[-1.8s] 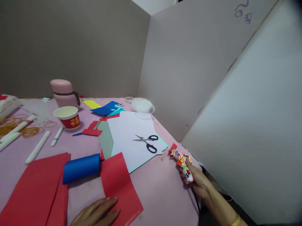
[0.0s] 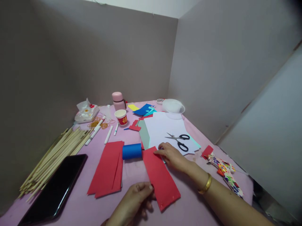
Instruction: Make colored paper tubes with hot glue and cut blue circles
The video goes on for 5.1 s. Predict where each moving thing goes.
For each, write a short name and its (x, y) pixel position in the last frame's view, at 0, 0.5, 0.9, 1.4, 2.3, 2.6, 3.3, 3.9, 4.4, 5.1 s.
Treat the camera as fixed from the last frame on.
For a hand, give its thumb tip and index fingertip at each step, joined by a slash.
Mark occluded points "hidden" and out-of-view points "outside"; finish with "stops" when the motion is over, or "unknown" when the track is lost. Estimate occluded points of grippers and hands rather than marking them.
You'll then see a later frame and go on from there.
red paper strip / tube: (160, 177) (164, 179) (154, 184) (148, 168) (139, 168) (139, 170) (147, 169) stops
left hand: (156, 185)/(157, 192) (153, 175)/(153, 173) (148, 173)/(152, 173) (142, 163)/(142, 163) unknown

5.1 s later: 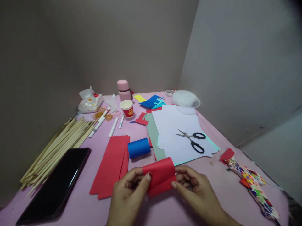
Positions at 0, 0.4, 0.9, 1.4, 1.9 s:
red paper strip / tube: (160, 176) (160, 177) (160, 176) (161, 172) (160, 167)
left hand: (153, 174)/(152, 174) (153, 175)/(153, 173) (155, 175)/(154, 171) (158, 178)/(156, 169) (157, 177)/(151, 164)

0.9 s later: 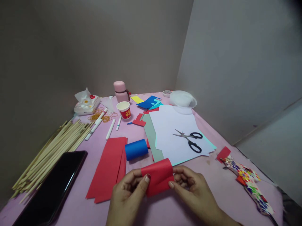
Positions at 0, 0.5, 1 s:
red paper strip / tube: (158, 177) (159, 174) (158, 168)
left hand: (152, 177)/(152, 172) (155, 180)/(153, 170) (154, 178)/(149, 166)

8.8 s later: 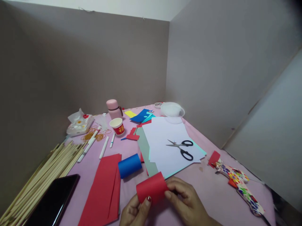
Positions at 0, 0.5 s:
red paper strip / tube: (152, 188) (150, 197)
right hand: (165, 191)/(165, 200) (163, 201)/(165, 210)

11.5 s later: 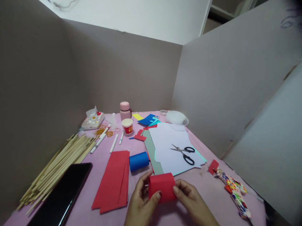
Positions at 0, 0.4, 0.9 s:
red paper strip / tube: (162, 187) (161, 189) (165, 161)
left hand: (160, 189)/(154, 174) (164, 198)/(149, 169) (144, 175)/(140, 154)
right hand: (175, 186)/(171, 193) (173, 181)/(172, 189) (174, 161)/(174, 168)

